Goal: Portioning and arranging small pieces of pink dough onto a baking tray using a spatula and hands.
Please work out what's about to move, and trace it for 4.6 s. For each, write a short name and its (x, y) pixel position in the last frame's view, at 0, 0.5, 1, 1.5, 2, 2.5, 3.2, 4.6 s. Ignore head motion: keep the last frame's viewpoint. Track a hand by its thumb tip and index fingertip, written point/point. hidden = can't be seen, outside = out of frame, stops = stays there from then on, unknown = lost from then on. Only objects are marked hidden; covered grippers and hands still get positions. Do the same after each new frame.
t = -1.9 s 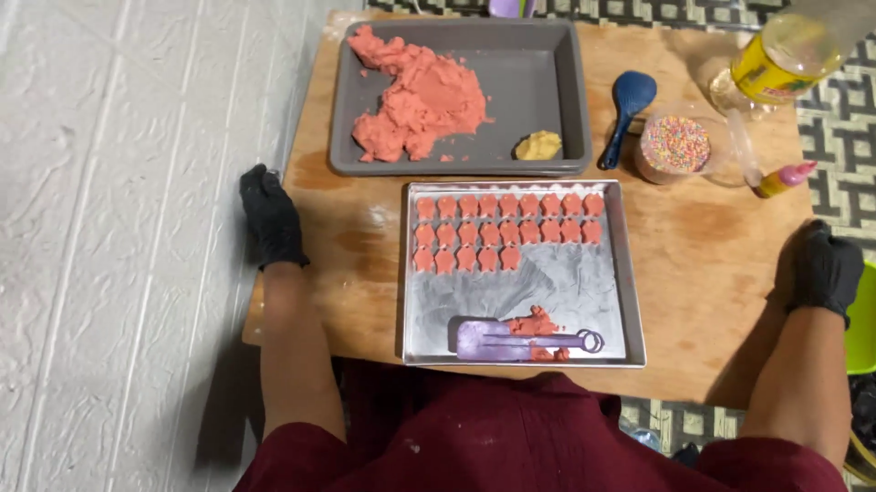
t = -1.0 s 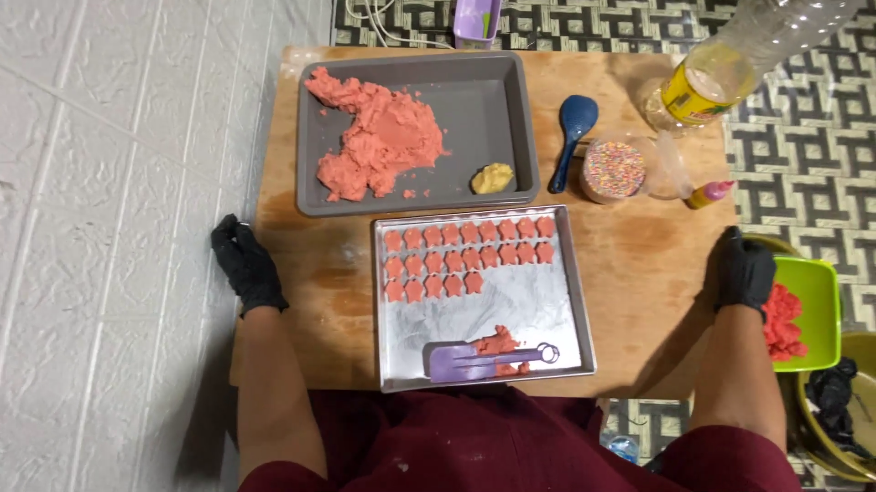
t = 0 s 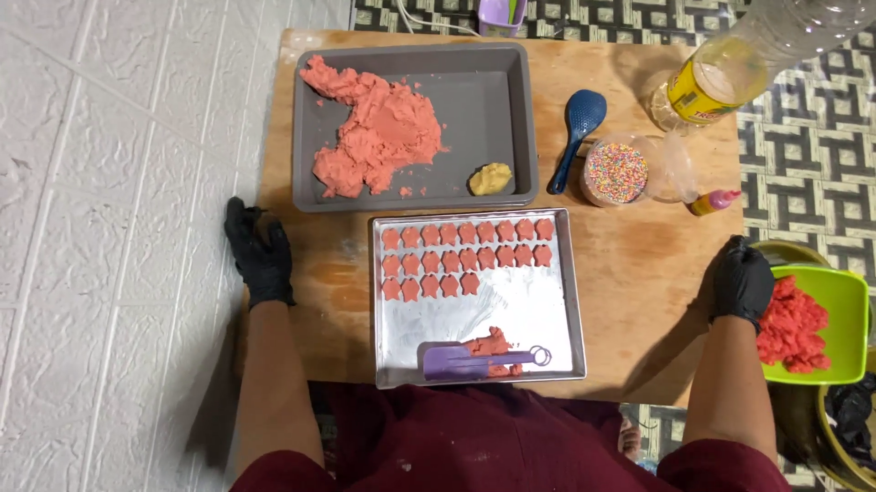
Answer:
silver baking tray: (476, 297) (476, 297) (449, 304) (446, 309) (443, 312) (556, 318) (636, 317) (614, 297)
gray baking pan: (413, 127) (413, 127) (413, 127) (413, 127) (413, 127) (413, 127) (388, 240) (396, 285)
purple spatula: (479, 359) (479, 359) (479, 359) (452, 374) (507, 285) (629, 299) (731, 316) (575, 334)
small metal cookie cutter: (260, 216) (285, 245) (339, 282) (356, 284) (346, 300) (365, 304) (393, 308) (432, 341)
left hand: (271, 224)/(234, 201) (304, 250)/(261, 228) (355, 287)/(319, 264) (384, 291)/(346, 268) (360, 305)/(330, 278) (384, 264)/(365, 231) (401, 310)/(386, 283) (442, 352)/(425, 309)
right hand: (740, 237)/(729, 261) (769, 261)/(766, 264) (540, 300)/(551, 277) (482, 373)/(479, 358) (543, 320)/(535, 301) (645, 336)/(656, 339) (732, 352)/(740, 364) (602, 359)/(609, 349)

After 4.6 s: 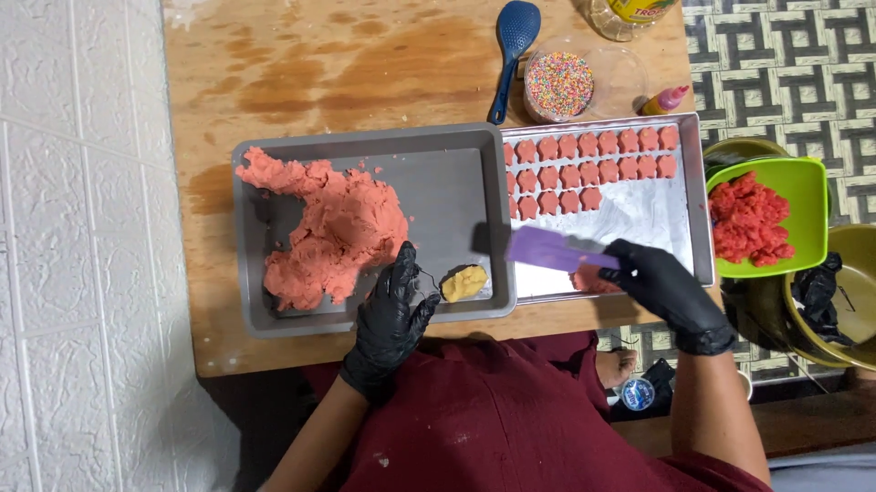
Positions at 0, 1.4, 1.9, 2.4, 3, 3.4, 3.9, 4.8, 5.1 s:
purple spatula: (568, 256) (434, 237) stops
clear plastic lid: (615, 82) (599, 33) (554, 75) (554, 72) (553, 73) (550, 42) (553, 29) stops
clear tub of sprinkles: (558, 86) (558, 86) (558, 86) (558, 86) (558, 86) (546, 52) (551, 37) stops
small metal cookie cutter: (422, 284) (392, 277) (395, 276) (399, 277) (400, 275) (395, 276) (392, 273) (412, 281) (409, 282)
left hand: (434, 294)/(409, 251) (411, 283)/(366, 249) (413, 284)/(373, 244) (416, 284)/(379, 244) (412, 283)/(376, 241) (410, 282)/(372, 241) (407, 285)/(370, 244) (422, 289)/(400, 254) (421, 288)/(397, 252)
right hand: (598, 275)/(603, 265) (633, 41)/(620, 20) (573, 46)/(582, 17) (510, 85)/(517, 31) (512, 84)/(517, 44) (543, 22)/outside (617, 64)/(615, 42) unknown

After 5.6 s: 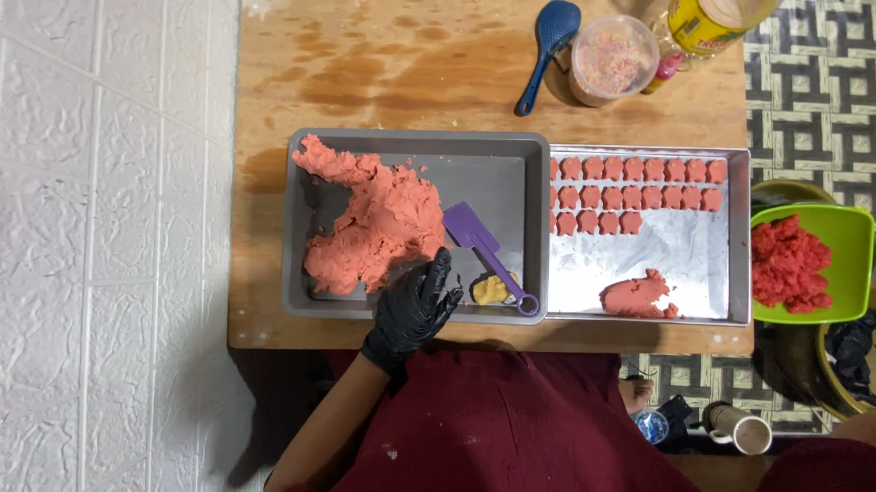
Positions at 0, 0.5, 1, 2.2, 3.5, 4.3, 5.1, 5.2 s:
silver baking tray: (646, 234) (646, 234) (634, 209) stops
gray baking pan: (416, 225) (411, 199) (410, 199) (424, 208) (414, 214) stops
small metal cookie cutter: (450, 282) (460, 256) (459, 258) (462, 252) (492, 197) stops
small slab of pink dough: (634, 294) (634, 294) (634, 294) (634, 294) (638, 274) (678, 257) (471, 189) (471, 189)
left hand: (459, 291)/(447, 255) (465, 268)/(456, 218) (465, 272)/(457, 221) (443, 313)/(429, 279) (497, 212)/(505, 167) (478, 230)/(477, 192) (469, 250)/(484, 232) (457, 251)/(472, 232)

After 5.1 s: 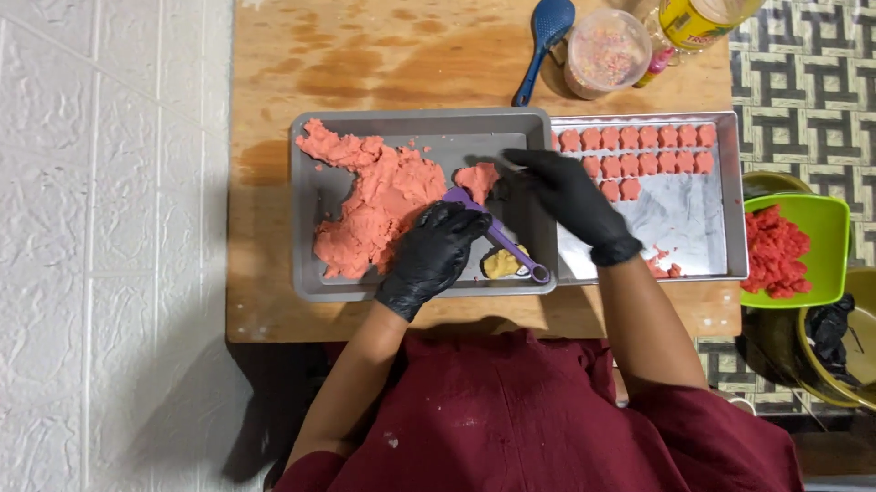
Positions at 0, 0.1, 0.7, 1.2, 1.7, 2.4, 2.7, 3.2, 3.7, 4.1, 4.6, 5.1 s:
pink dough scraps: (664, 268) (664, 268) (627, 266) (643, 262) (644, 264) (649, 263) (648, 266) (639, 260) (640, 247) (642, 234) (670, 249) (676, 238)
left hand: (476, 237)/(490, 219) (464, 238)/(479, 218) (458, 272)/(461, 243) (458, 272)/(461, 242) (492, 266)/(496, 243) (579, 273)/(572, 270) (581, 269)/(570, 266) (593, 267)/(576, 273) (586, 271)/(574, 279) (575, 254)/(566, 269) (582, 275)/(577, 277) (579, 269)/(570, 276)
right hand: (527, 181)/(510, 158) (584, 189)/(575, 173) (622, 267)/(630, 258) (648, 245)/(652, 244) (684, 242)/(682, 236) (660, 267)/(639, 261) (671, 256)/(689, 254) (631, 260)/(640, 253) (619, 264)/(625, 255) (625, 247)/(631, 233) (673, 254)/(666, 247) (615, 245)/(634, 248)

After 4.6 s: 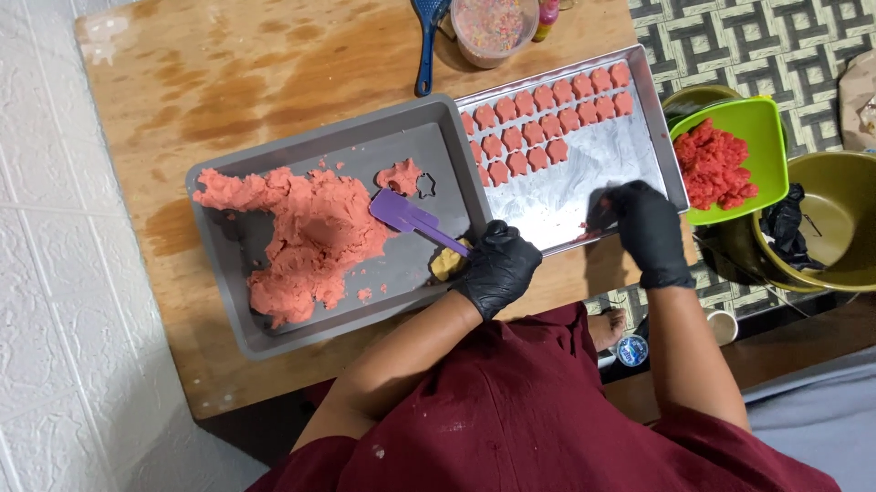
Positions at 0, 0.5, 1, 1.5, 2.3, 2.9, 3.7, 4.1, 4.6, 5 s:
silver baking tray: (563, 152) (563, 152) (563, 152) (563, 152) (563, 152) (563, 152) (563, 152) (571, 165) (589, 163) (587, 161)
gray baking pan: (341, 225) (341, 225) (341, 225) (341, 225) (344, 227) (282, 206) (306, 252) (341, 252) (370, 241) (370, 241)
pink dough scraps: (604, 205) (605, 194) (606, 181) (607, 166) hidden hidden hidden hidden hidden hidden
left hand: (529, 251)/(526, 254) (525, 246)/(519, 255) (528, 249)/(518, 253) (532, 270)/(527, 264) (389, 317)/(391, 303) (219, 277)/(165, 258) (267, 167)/(251, 145) (346, 156)/(342, 139) (376, 141)/(361, 93) (227, 265)/(178, 246)
right hand: (614, 204)/(606, 198) (554, 211)/(575, 208) (571, 213)/(567, 204) (589, 177)/(597, 163) (427, 144)/(424, 134) (411, 188)/(413, 176) (481, 231)/(477, 210) (518, 279)/(515, 265) (537, 259)/(528, 240) (421, 287)/(401, 249)

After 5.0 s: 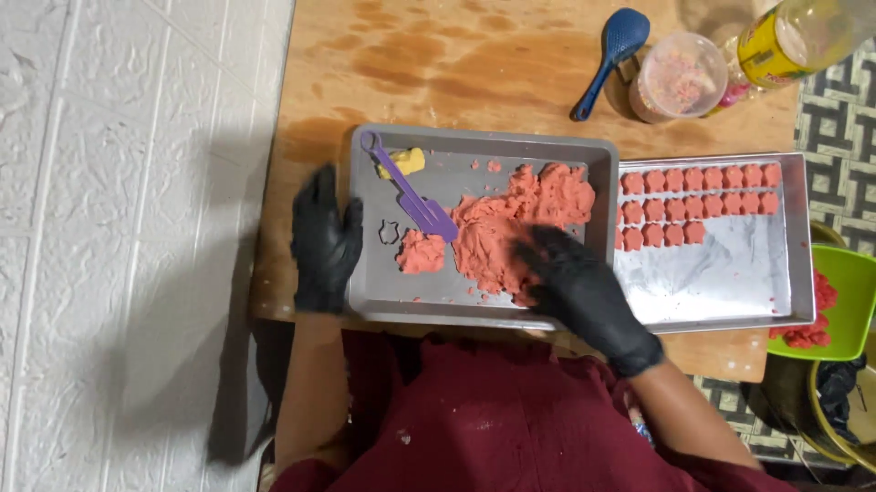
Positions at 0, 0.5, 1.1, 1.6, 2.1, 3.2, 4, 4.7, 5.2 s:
small metal cookie cutter: (387, 232) (387, 232) (387, 232) hidden hidden hidden hidden (480, 261) (513, 267)
large mound of pink dough: (515, 230) (517, 230) (520, 238) (522, 231) (518, 220) (513, 212) stops
left hand: (359, 195)/(332, 160) (363, 214)/(348, 196) (370, 220)/(344, 211) (482, 130)/(479, 102) (507, 140)/(494, 147) (510, 146)/(503, 141) (392, 252)/(403, 226) (487, 273)/(479, 217) (519, 274)/(518, 237)
right hand: (522, 291)/(520, 250) (544, 302)/(545, 262) (503, 247)/(508, 212) (464, 266)/(469, 227) (464, 212)/(468, 192) (501, 304)/(495, 273) (524, 277)/(506, 259) (509, 267)/(498, 255) (501, 269)/(501, 264)

